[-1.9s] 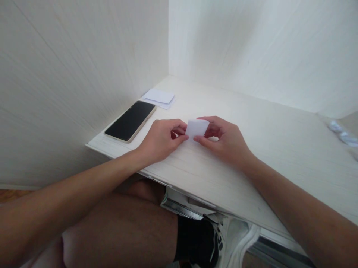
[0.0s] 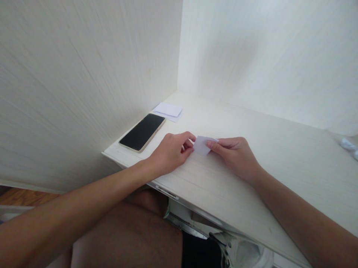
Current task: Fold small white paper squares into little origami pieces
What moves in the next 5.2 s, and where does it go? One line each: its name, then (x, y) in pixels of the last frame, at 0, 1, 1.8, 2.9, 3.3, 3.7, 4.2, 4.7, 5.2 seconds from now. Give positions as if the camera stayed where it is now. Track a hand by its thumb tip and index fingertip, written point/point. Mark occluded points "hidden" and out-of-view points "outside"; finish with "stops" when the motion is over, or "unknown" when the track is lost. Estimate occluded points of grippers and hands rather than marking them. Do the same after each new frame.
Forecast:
small folded white paper: (204, 144) (202, 142) (203, 143) (202, 142) (202, 142) (202, 142) (202, 146) (191, 92) (199, 147)
left hand: (191, 149)/(196, 144) (190, 148)/(194, 143) (190, 147)/(195, 143) (189, 148)/(194, 143) (189, 149)/(194, 145) (199, 150)/(198, 136) (216, 143)/(215, 124) (207, 84)/(189, 47) (210, 130)/(202, 118)
right hand: (205, 142)/(203, 149) (211, 138)/(209, 140) (208, 141)/(209, 151) (207, 142)/(209, 152) (206, 143)/(209, 153) (207, 143)/(209, 152) (205, 146)/(203, 153) (207, 147)/(204, 151) (204, 150)/(203, 158)

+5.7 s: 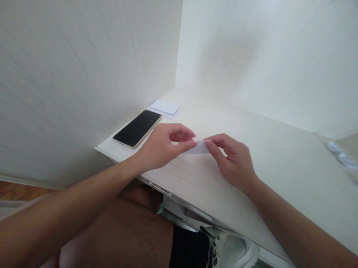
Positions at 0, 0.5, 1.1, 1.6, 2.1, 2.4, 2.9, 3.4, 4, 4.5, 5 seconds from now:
small folded white paper: (199, 147) (199, 153) (200, 157) (191, 143) (194, 148) (194, 145) (193, 140) (195, 141) (199, 144) (202, 146) (202, 147)
left hand: (198, 143)/(195, 138) (194, 147)/(193, 151) (192, 149)/(190, 145) (195, 148)/(193, 141) (196, 152)/(191, 143) (194, 147)/(185, 140) (195, 150)/(188, 138) (193, 145)/(188, 139) (197, 144)/(198, 136) (201, 148)/(199, 138) (205, 147)/(197, 139)
right hand: (207, 142)/(204, 145) (205, 143)/(204, 151) (206, 143)/(206, 152) (206, 149)/(200, 138) (200, 155)/(195, 157) (198, 157)/(195, 155) (201, 153)/(197, 153) (202, 150)/(201, 153) (205, 144)/(205, 149) (207, 145)/(208, 148) (207, 142)/(211, 144)

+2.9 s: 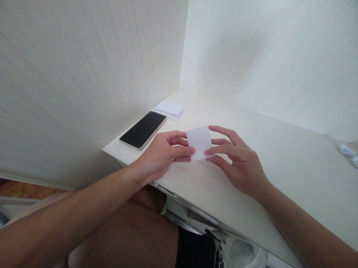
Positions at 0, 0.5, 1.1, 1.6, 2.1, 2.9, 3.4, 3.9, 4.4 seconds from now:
small folded white paper: (200, 143) (202, 143) (206, 147) (209, 149) (209, 150) (207, 152) stops
left hand: (202, 153)/(195, 140) (200, 147)/(195, 141) (205, 147)/(205, 139) (209, 151)/(207, 141) (213, 150)/(204, 141) (206, 149)/(203, 143) (211, 153)/(203, 143) stops
right hand: (208, 155)/(204, 155) (209, 153)/(208, 156) (212, 146)/(212, 152) (215, 148)/(215, 151) (214, 145)/(218, 147) (209, 151)/(209, 145) stops

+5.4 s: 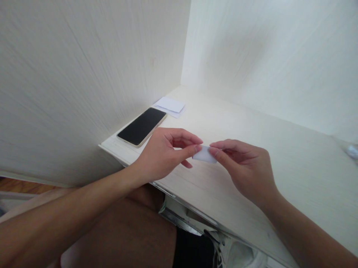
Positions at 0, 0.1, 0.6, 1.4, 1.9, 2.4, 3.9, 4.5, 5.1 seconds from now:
small folded white paper: (205, 153) (204, 155) (206, 163) (213, 153) (213, 153) (210, 152) (205, 157) (204, 156) (209, 155)
left hand: (206, 154)/(204, 145) (207, 155)/(204, 146) (210, 156)/(203, 147) (212, 162)/(202, 154) (211, 161)/(205, 154) (211, 159)/(203, 155) (213, 166)/(211, 149) (223, 169)/(219, 145) (215, 168)/(213, 149)
right hand: (209, 149)/(208, 148) (209, 150)/(206, 149) (207, 155)/(198, 157) (212, 146)/(210, 144) (215, 146)/(211, 145) (213, 148)/(208, 148) (208, 151)/(205, 153) (211, 151)/(206, 153) (213, 148)/(207, 149)

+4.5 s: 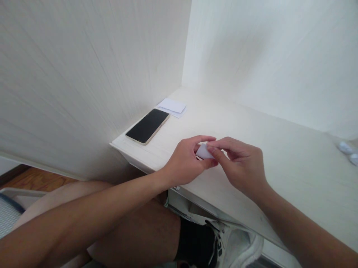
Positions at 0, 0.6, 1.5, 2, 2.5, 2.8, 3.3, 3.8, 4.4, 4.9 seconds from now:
small folded white paper: (204, 152) (209, 151) (213, 148) (214, 144) (214, 156) (216, 153) (211, 161) (209, 162) (210, 161) (205, 151)
left hand: (221, 163)/(218, 142) (214, 162)/(213, 146) (212, 154)/(212, 137) (216, 151)/(211, 136) (210, 158)/(213, 132) (209, 148)/(208, 153) (207, 150)/(204, 154) (207, 158)/(202, 160) (206, 153)/(203, 157) (201, 143)/(198, 147)
right hand: (210, 147)/(206, 149) (212, 144)/(207, 145) (217, 141)/(210, 142) (216, 139)/(214, 138) (209, 148)/(208, 154) (210, 146)/(211, 153) (208, 149)/(213, 161) (206, 151)/(207, 160) (209, 149)/(214, 159) (211, 152)/(205, 150)

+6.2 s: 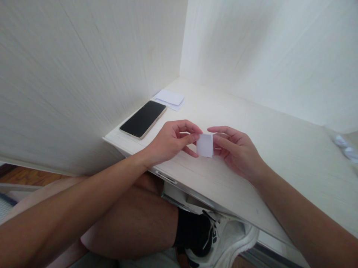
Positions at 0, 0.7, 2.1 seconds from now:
small folded white paper: (205, 145) (206, 150) (189, 154)
left hand: (202, 137)/(202, 135) (208, 143)/(201, 145) (187, 146)/(192, 148)
right hand: (211, 137)/(208, 131) (210, 141)/(214, 141) (194, 155)/(193, 156)

